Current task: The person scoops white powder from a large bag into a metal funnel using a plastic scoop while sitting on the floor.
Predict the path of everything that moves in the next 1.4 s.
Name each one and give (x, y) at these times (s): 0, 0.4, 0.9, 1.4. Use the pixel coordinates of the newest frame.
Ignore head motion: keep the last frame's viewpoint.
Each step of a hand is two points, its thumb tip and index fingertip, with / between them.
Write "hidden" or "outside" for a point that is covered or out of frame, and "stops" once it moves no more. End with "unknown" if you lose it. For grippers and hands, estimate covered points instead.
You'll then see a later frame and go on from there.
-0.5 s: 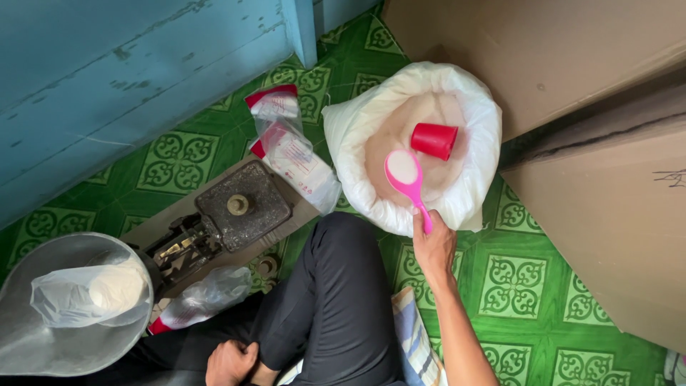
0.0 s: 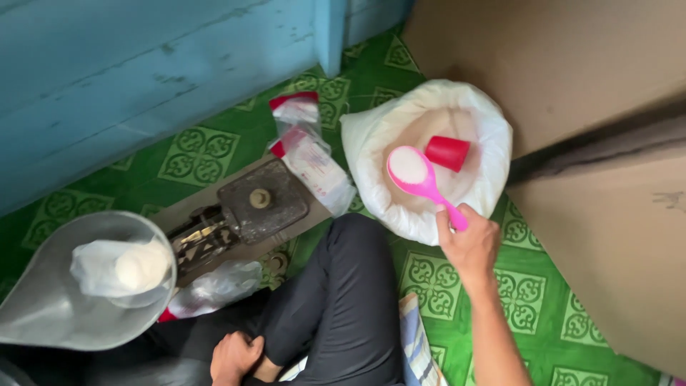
pink plastic scoop: (419, 180) (335, 207) (155, 281) (104, 289)
left hand: (257, 342)/(249, 351) (262, 342)/(254, 350) (268, 341)/(262, 344) (265, 343)/(261, 344)
right hand: (443, 210)/(453, 230) (379, 225)/(402, 228) (193, 281)/(207, 263) (129, 287)/(141, 259)

